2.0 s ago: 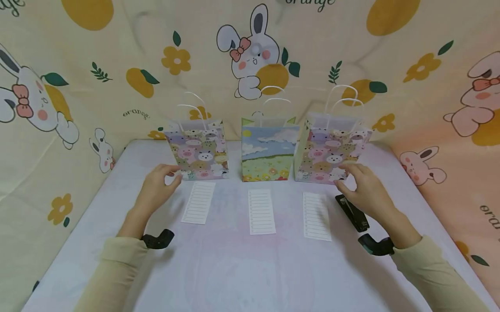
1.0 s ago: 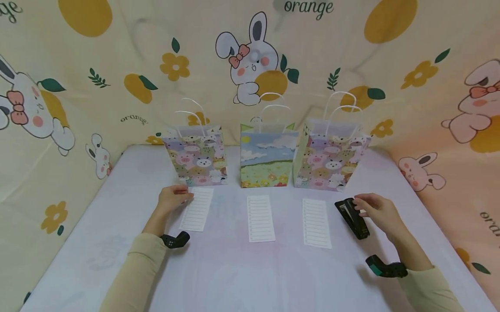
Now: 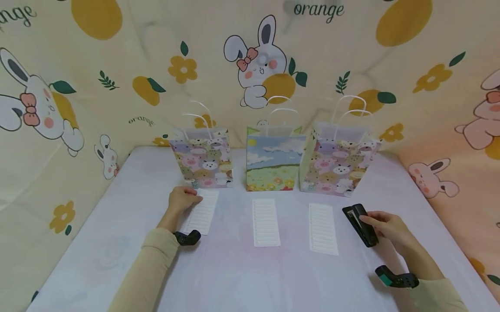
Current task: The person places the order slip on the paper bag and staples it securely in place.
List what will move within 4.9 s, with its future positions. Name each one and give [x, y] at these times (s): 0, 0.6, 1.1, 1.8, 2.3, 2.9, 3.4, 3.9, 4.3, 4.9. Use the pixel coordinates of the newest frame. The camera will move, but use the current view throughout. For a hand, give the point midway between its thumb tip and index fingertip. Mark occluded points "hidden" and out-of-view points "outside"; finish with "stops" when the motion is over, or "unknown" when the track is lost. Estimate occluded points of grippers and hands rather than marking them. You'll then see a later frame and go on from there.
black stapler: [361, 225] [361, 225] [362, 218] [349, 210] [342, 208] [334, 205] [330, 204] [322, 202] [313, 198] [296, 183]
white lined order slip: [202, 211] [204, 209] [204, 198] [201, 179] [199, 164] [199, 158] [200, 158] [199, 158] [204, 156] [206, 157]
left hand: [203, 197] [200, 192] [199, 181] [196, 165] [195, 151] [193, 140] [194, 142] [195, 143] [196, 142] [198, 145]
right hand: [368, 215] [365, 221] [367, 218] [352, 209] [344, 204] [333, 202] [330, 199] [321, 197] [312, 194] [295, 179]

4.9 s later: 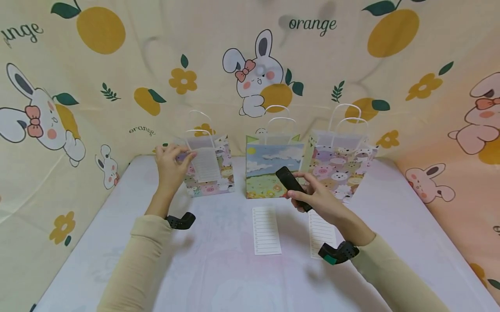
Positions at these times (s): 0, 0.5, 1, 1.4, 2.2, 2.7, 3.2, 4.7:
black stapler: [295, 189] [287, 184] [274, 181] [267, 175] [258, 162] [243, 166] [231, 159] [219, 158]
white lined order slip: [206, 165] [208, 171] [208, 172] [210, 174] [213, 176] [214, 177] stops
cartoon animal print paper bag: [205, 167] [208, 172] [208, 173] [210, 175] [212, 176] stops
left hand: [198, 153] [201, 159] [205, 160] [205, 163] [208, 164] stops
right hand: [293, 185] [286, 184] [274, 183] [269, 179] [261, 165] [248, 167] [233, 161] [220, 160]

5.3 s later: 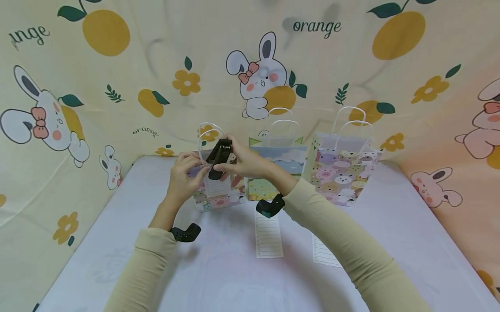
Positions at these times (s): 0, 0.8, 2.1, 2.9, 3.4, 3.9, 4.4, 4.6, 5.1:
right hand: [221, 157] [216, 169] [223, 167] stops

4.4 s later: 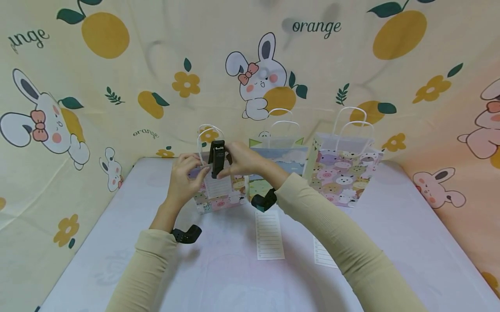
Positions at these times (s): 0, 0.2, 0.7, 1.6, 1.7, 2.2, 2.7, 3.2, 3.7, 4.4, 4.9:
black stapler: [217, 159] [217, 159] [217, 159] [215, 159] [215, 160] [216, 158] [216, 157] [216, 156] [218, 160] [222, 159] [228, 161]

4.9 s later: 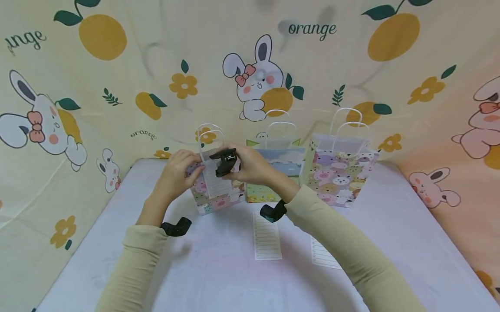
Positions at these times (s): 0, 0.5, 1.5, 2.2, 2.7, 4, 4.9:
black stapler: [225, 161] [243, 170] [277, 203] [291, 205] [296, 201] [312, 201] [358, 216]
white lined order slip: [217, 180] [216, 175] [212, 168] stops
cartoon animal print paper bag: [216, 179] [216, 177] [212, 171] stops
left hand: [208, 166] [205, 163] [201, 155] [195, 157] [210, 181] [262, 214] [264, 217]
right hand: [224, 165] [240, 175] [272, 205] [285, 206] [291, 205] [315, 197] [367, 208]

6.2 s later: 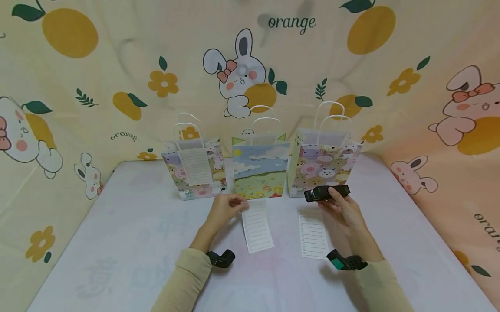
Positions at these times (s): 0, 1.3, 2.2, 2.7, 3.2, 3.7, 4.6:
black stapler: [327, 193] [310, 186] [300, 182] stops
white lined order slip: [256, 227] [258, 189] [257, 172] [259, 164] stops
left hand: [253, 205] [254, 173] [259, 159] [259, 151] stops
right hand: [334, 188] [318, 180] [307, 177] [305, 178] stops

